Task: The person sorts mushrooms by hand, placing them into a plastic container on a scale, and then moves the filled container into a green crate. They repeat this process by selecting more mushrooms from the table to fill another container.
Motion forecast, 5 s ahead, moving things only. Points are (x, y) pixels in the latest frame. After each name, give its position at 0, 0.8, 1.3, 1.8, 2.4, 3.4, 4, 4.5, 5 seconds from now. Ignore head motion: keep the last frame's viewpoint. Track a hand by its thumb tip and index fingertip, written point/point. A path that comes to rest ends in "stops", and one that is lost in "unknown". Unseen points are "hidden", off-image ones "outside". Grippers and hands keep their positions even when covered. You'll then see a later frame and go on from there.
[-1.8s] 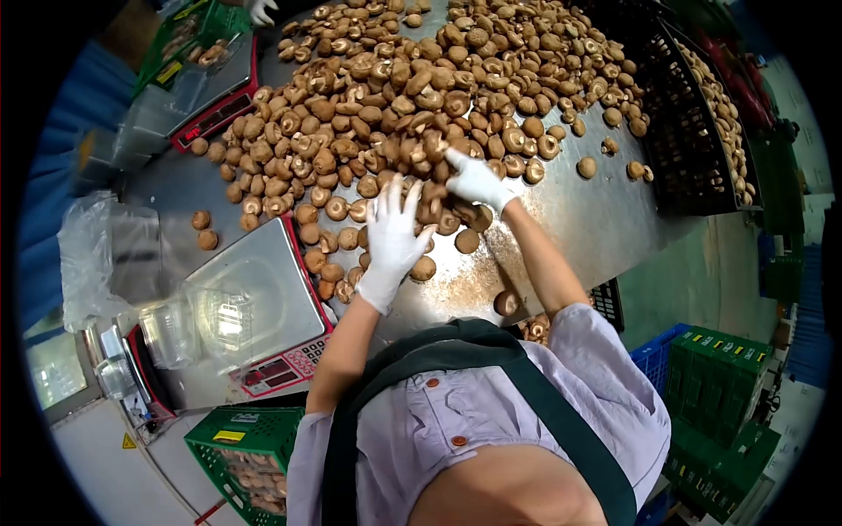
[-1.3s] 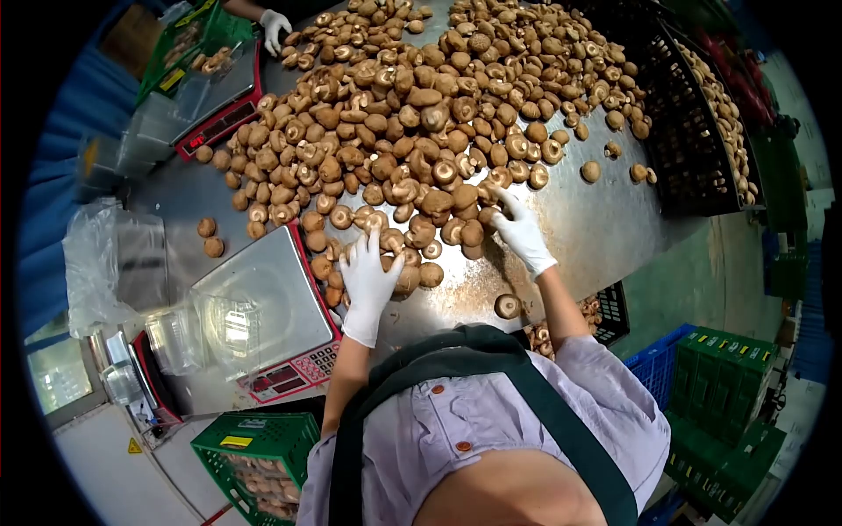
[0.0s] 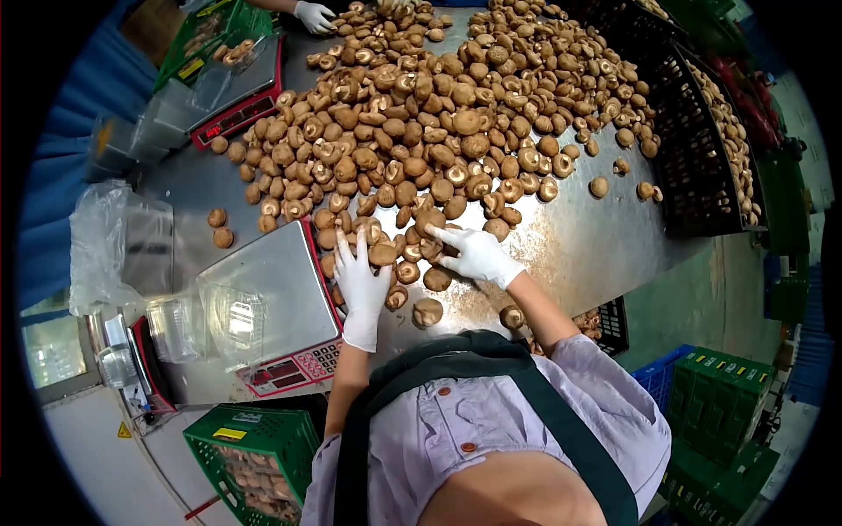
handful of brown mushrooms: hidden (393, 270) (389, 303) (412, 302) (430, 305) (421, 298) (414, 297) (422, 322) (414, 315)
left hand: (387, 262)/(363, 230) (384, 289)/(395, 273) (389, 300)/(394, 286) (421, 287)/(421, 272) (436, 305)/(437, 287) (415, 295)/(415, 278) (385, 278)/(410, 273) (407, 287)/(437, 298) (402, 288)/(423, 289)
right hand: (442, 261)/(428, 226) (439, 259)/(432, 235) (482, 328)/(480, 308) (461, 272)/(468, 238) (487, 240)/(458, 244) (494, 239)/(498, 223) (475, 253)/(456, 254) (441, 303)/(430, 280) (457, 242)/(464, 217)

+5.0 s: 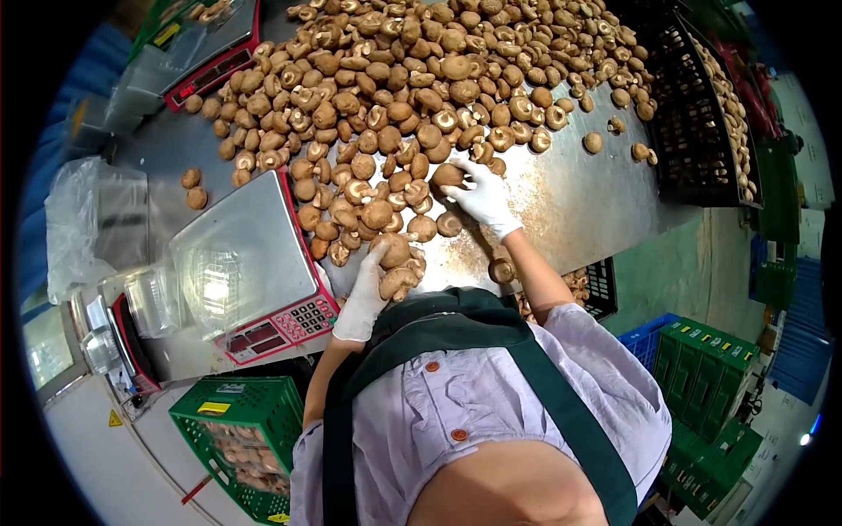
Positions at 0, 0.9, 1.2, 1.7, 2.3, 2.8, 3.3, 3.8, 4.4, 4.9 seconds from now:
handful of brown mushrooms: (399, 267) (395, 264) (390, 263) (390, 261) (364, 259) (379, 263) (371, 263) (203, 288) stops
left hand: (386, 237)/(408, 239) (376, 231)/(409, 233) (368, 229)/(398, 229) (368, 228)/(413, 220) (330, 234)/(368, 220) (344, 239)/(387, 214) (337, 248)/(370, 223) (219, 305)/(202, 286) (328, 233)/(317, 208) (369, 259)/(354, 234)
right hand: (444, 189)/(452, 163) (487, 189)/(489, 173) (433, 158)/(448, 139) (427, 235)/(423, 224) (387, 154)/(385, 128) (400, 203)/(399, 205) (414, 196)/(412, 186) (418, 193)/(415, 186) (429, 199)/(416, 184) (376, 181)/(372, 154)

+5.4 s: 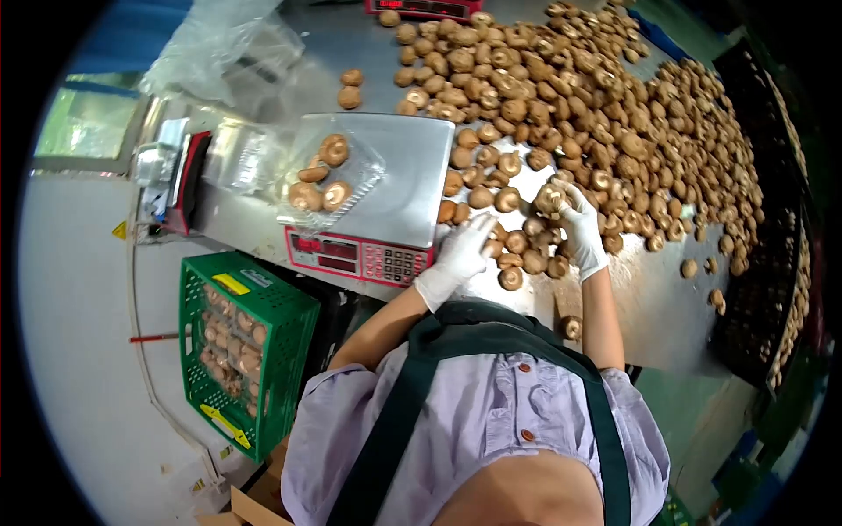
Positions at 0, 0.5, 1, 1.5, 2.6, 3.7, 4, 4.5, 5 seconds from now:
handful of brown mushrooms: hidden (488, 244) (481, 264) (481, 265) (489, 267) (493, 269) (492, 267) stops
brown shiitake mushroom: (550, 200) (557, 219) hidden hidden hidden hidden hidden hidden hidden
brown shiitake mushroom: hidden hidden hidden hidden hidden hidden hidden (498, 190) (541, 200)
left hand: (488, 247)/(494, 216) (493, 243)/(496, 223) (489, 249)/(504, 248) (499, 247)/(508, 228) (510, 250)/(519, 239) (508, 239)/(525, 245) (506, 235)/(521, 239) (494, 233)/(516, 244) (504, 237)/(523, 241)
right hand: (555, 196)/(552, 182) (569, 229)/(561, 198) (526, 211)/(531, 192) (550, 215)/(531, 189) (529, 227)/(527, 210) (532, 159)/(548, 133) (547, 178)/(555, 156) (494, 208)/(498, 173) (544, 218)/(550, 186)

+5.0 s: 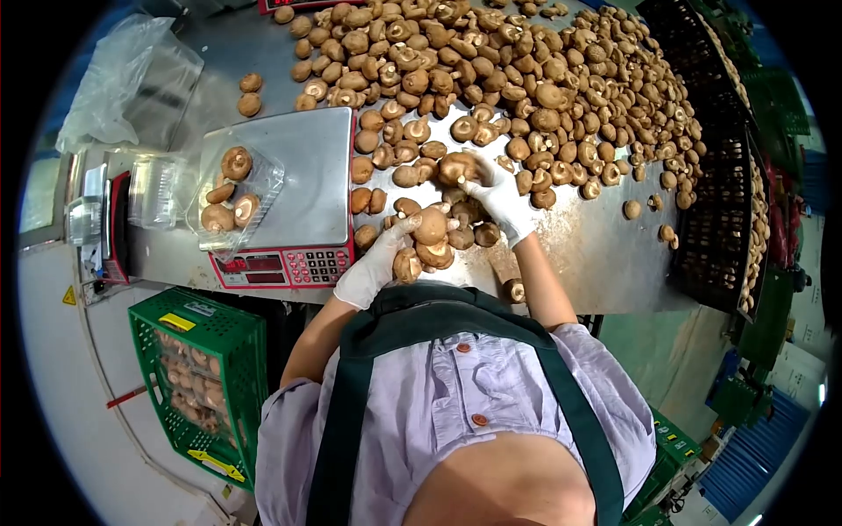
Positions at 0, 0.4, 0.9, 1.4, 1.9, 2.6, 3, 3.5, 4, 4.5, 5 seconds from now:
handful of brown mushrooms: (424, 242) (373, 213) (232, 180) (237, 192) stops
brown shiitake mushroom: (457, 168) (487, 174) hidden hidden hidden hidden hidden hidden hidden hidden hidden
brown shiitake mushroom: hidden hidden hidden (432, 189) (432, 189) (432, 189) (429, 181) (423, 189) (397, 209) (382, 200) (391, 202)
left hand: (419, 215)/(444, 214) (377, 216)/(367, 172) (256, 180)/(230, 151) (162, 262)/(157, 249) (249, 181)/(226, 159) (397, 220)/(395, 202) (434, 206)/(446, 176) (404, 176)/(429, 180) (393, 195)/(408, 195) (377, 189)/(386, 179) (402, 200)/(396, 185)
right hand: (462, 186)/(464, 151) (476, 190)/(483, 166) (475, 192)/(476, 175) (394, 252)/(390, 225) (387, 255)/(381, 242) (506, 216)/(504, 207) (495, 227)/(512, 202) (509, 200)/(520, 183) (449, 163)/(453, 149) (468, 228)/(475, 213) (462, 245)/(471, 212)

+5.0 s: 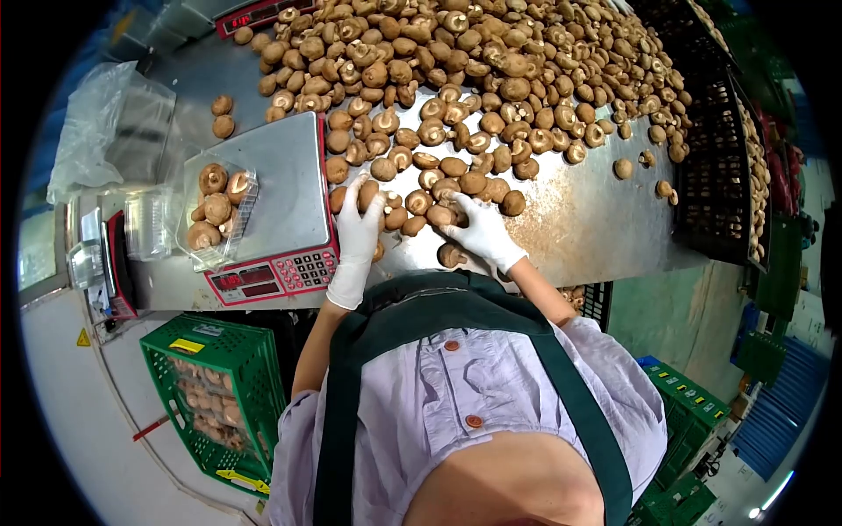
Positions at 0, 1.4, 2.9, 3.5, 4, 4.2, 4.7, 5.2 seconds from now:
clear plastic container: (217, 210) (217, 210) (223, 215) (236, 212) (243, 205) stops
brown shiitake mushroom: (367, 196) (410, 231) (214, 237) (225, 225) stops
large brown mushroom: hidden (518, 118) (231, 182) (260, 174) stops
brown shiitake mushroom: hidden hidden hidden hidden hidden (398, 54) (411, 91) (559, 238)
left hand: (376, 192)/(370, 178) (411, 207)/(426, 204) (228, 248)/(193, 239) (174, 284)/(171, 277) (222, 240)/(204, 230) (227, 240)/(209, 231) (205, 242)/(185, 236) (369, 197)/(363, 169)
right hand: (445, 228)/(451, 194) (549, 111)/(527, 105) (229, 201)/(216, 167) (389, 146)/(386, 134) (387, 101)/(392, 88) (382, 76)/(389, 58) (410, 111)/(423, 74) (561, 254)/(568, 239)

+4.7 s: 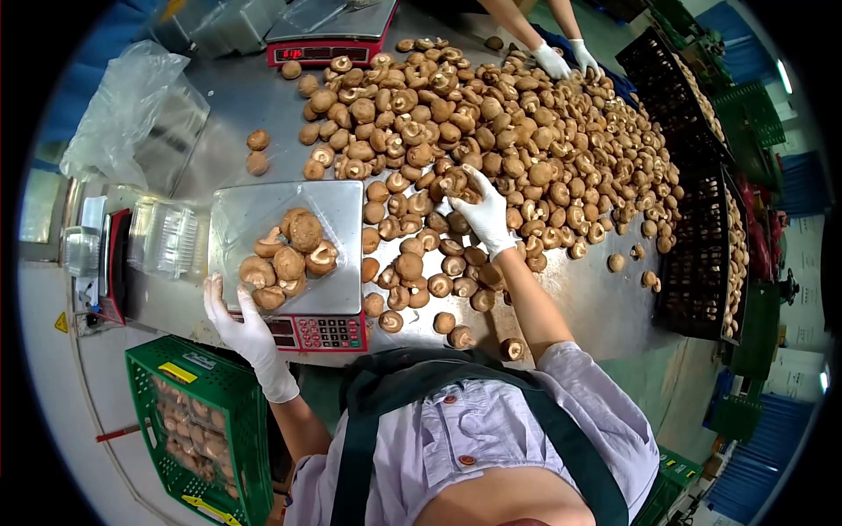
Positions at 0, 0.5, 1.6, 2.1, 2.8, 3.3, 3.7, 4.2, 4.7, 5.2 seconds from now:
brown shiitake mushroom: (454, 181) (557, 326) hidden hidden hidden hidden hidden hidden hidden hidden
brown shiitake mushroom: hidden hidden (579, 223) (570, 201) hidden hidden hidden hidden hidden hidden
mushroom with pale underside: hidden hidden hidden hidden (534, 176) (509, 217) (458, 249) (442, 271) (476, 275) (587, 349)
left hand: (240, 289)/(218, 276) (415, 283)/(415, 257) (436, 298)/(438, 276) (435, 296)/(439, 275) (435, 299)/(437, 279) (438, 300)/(439, 279) (437, 278)/(423, 247) (423, 268)/(422, 254) (427, 276)/(425, 255) (426, 284)/(426, 272)
right hand: (451, 201)/(467, 167) (558, 340)/(564, 326) (593, 227)/(585, 213) (585, 192)/(569, 183) (527, 187)/(538, 169) (536, 216)/(510, 202) (469, 255)/(450, 230) (458, 264)/(438, 252) (492, 269)/(478, 259) (585, 342)/(589, 355)

